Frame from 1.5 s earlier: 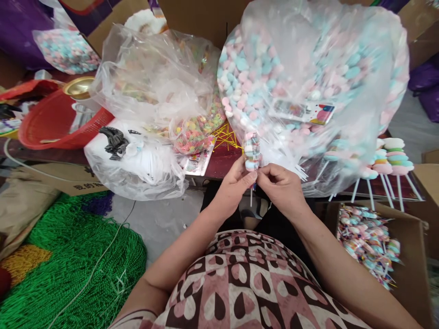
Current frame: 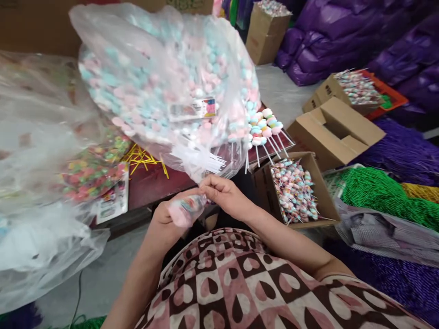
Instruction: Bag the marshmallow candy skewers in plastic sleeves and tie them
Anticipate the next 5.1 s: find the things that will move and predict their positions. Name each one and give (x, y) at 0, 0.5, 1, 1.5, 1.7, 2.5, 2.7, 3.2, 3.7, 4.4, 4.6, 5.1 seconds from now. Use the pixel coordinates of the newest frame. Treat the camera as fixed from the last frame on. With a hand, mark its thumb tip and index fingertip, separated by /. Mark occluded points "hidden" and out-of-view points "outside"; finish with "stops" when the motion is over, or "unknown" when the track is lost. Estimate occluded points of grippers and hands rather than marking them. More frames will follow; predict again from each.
pink, green and white marshmallow skewer: (272, 122) (272, 122) (272, 122) (272, 122) (272, 122) (272, 122) (272, 122) (272, 122) (272, 122) (272, 122) (271, 124) (259, 141)
printed clear plastic sleeve: (113, 194) (113, 194) (113, 194) (120, 196) (117, 196) (183, 192) (181, 193) (188, 195) (197, 189) (193, 174) (190, 177) (187, 182)
left hand: (200, 213)/(199, 193) (185, 181)/(185, 172) (120, 198)/(128, 192) (111, 201)/(112, 203) (103, 202)/(111, 205) (184, 208)/(185, 205) (175, 200)/(175, 190) (176, 198)/(180, 205) (180, 188)/(183, 200) (178, 176)/(182, 191) (176, 176)/(185, 189) (168, 181)/(182, 195)
right hand: (201, 186)/(204, 194) (313, 177)/(314, 181) unknown

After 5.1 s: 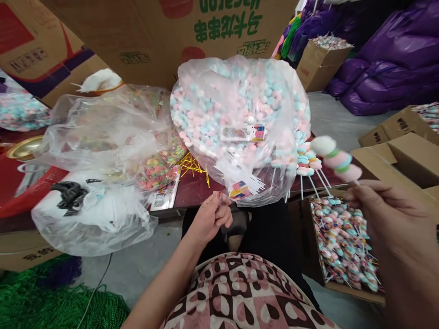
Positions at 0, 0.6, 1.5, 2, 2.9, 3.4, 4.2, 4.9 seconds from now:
pink, green and white marshmallow skewer: (307, 170) (277, 200) (250, 195) (226, 190) (222, 188) (228, 183) (238, 183) (239, 185)
printed clear plastic sleeve: (232, 195) (233, 198) (220, 187) (210, 181) (214, 181) (228, 173) (238, 176) (240, 178)
left hand: (218, 190)/(225, 205) (223, 193)/(224, 205) (219, 189)/(229, 171) (220, 179)/(228, 179) (226, 186)/(235, 187) (235, 195)/(229, 202) (241, 198)/(239, 205) (243, 199)/(241, 204)

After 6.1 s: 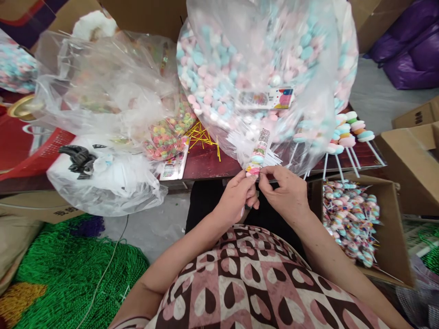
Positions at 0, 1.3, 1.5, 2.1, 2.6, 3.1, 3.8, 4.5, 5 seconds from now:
pink, green and white marshmallow skewer: (257, 160) (258, 160) (258, 160) (258, 159) (263, 163) (268, 160) (258, 163) (262, 161) (256, 159)
printed clear plastic sleeve: (259, 153) (259, 157) (259, 157) (258, 156) (263, 162) (268, 160) (259, 161) (262, 161) (256, 159)
left hand: (260, 174)/(256, 180) (256, 178)/(258, 164) (256, 177)/(258, 163) (257, 176)/(260, 165) (259, 177)/(255, 165) (264, 178)/(260, 174) (256, 177)/(256, 167) (256, 176)/(251, 167) (254, 179)/(255, 166)
right hand: (263, 173)/(260, 174) (261, 176)/(257, 176) (262, 177)/(259, 175) (262, 178)/(258, 176) (263, 184)/(260, 186) (265, 184)/(263, 188) (262, 177)/(257, 177) (259, 186)/(257, 189) (263, 179)/(261, 174)

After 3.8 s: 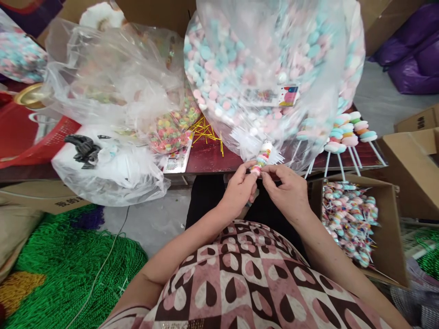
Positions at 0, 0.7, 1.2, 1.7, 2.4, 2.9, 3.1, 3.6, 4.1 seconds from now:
pink, green and white marshmallow skewer: (261, 158) (265, 157) (259, 154) (263, 155) (262, 156) (255, 143) (250, 132) (252, 137) (238, 143)
printed clear plastic sleeve: (262, 156) (265, 157) (259, 154) (263, 155) (262, 156) (254, 144) (249, 136) (252, 141) (240, 148)
left hand: (259, 172)/(259, 163) (258, 171)/(253, 162) (257, 174)/(257, 162) (258, 176)/(257, 160) (257, 176)/(250, 158) (249, 164)/(247, 169) (248, 160)/(245, 162) (249, 169)/(248, 177) (248, 154)/(252, 151)
right hand: (264, 172)/(260, 172) (262, 181)/(259, 184) (265, 174)/(264, 168) (266, 171)/(264, 170) (261, 178)/(256, 180) (259, 180)/(255, 178) (253, 182)/(248, 179) (252, 181)/(249, 189) (252, 185)/(245, 185)

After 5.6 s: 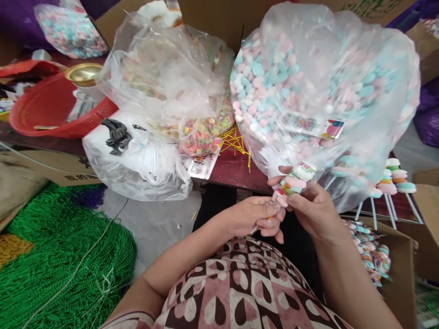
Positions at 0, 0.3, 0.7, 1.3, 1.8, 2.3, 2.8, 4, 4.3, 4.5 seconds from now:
pink, green and white marshmallow skewer: (292, 184) (266, 165) (209, 151) (208, 154) (224, 150) (235, 153) (237, 154) (289, 185) (273, 171) (269, 166)
printed clear plastic sleeve: (294, 181) (266, 165) (209, 151) (208, 154) (224, 150) (235, 153) (237, 154) (291, 182) (274, 169) (270, 164)
gold twist tie: hidden hidden hidden (245, 137) (233, 149) (229, 167) (230, 172) (278, 203) (266, 188) (264, 184)
left hand: (288, 201)/(282, 216) (258, 183)/(255, 193) (214, 164)/(219, 173) (213, 165)/(219, 173) (227, 162)/(229, 173) (236, 174)/(232, 180) (235, 168)/(237, 181) (274, 191)/(273, 215) (266, 180)/(268, 198) (266, 178)/(263, 193)
right hand: (280, 192)/(278, 176) (254, 169)/(257, 169) (235, 147)/(235, 147) (248, 145)/(249, 145) (232, 162)/(237, 164) (235, 178)/(241, 179) (241, 177)/(243, 178) (273, 194)/(263, 194) (265, 179)/(267, 189) (266, 180)/(265, 189)

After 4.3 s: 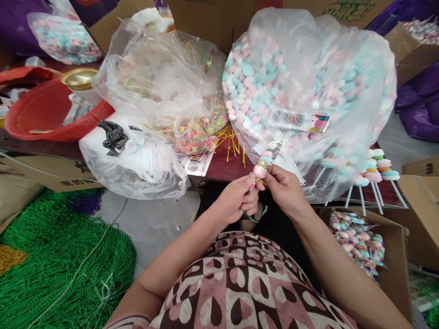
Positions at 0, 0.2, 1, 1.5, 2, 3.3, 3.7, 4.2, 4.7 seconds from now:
pink, green and white marshmallow skewer: (264, 164) (261, 159) (262, 160) (260, 161) (262, 156) (289, 170) (273, 148) (251, 165) (257, 180)
printed clear plastic sleeve: (265, 161) (262, 157) (262, 158) (261, 159) (263, 155) (289, 170) (273, 148) (251, 165) (257, 180)
gold twist tie: (259, 180) (257, 176) (258, 179) (255, 178) (259, 177) (266, 175) (286, 128) (252, 156) (256, 159)
left hand: (258, 171)/(261, 189) (257, 169)/(257, 185) (258, 174)/(256, 188) (255, 171)/(253, 185) (258, 175)/(258, 182) (264, 179)/(278, 167) (269, 167)/(286, 174) (241, 153)/(254, 179) (249, 171)/(256, 185)
right hand: (258, 172)/(260, 181) (259, 173)/(259, 181) (262, 179)/(257, 183) (261, 179)/(256, 182) (260, 178)/(260, 182) (264, 168)/(268, 175) (286, 139)/(278, 141) (255, 165)/(249, 164) (260, 164)/(255, 164)

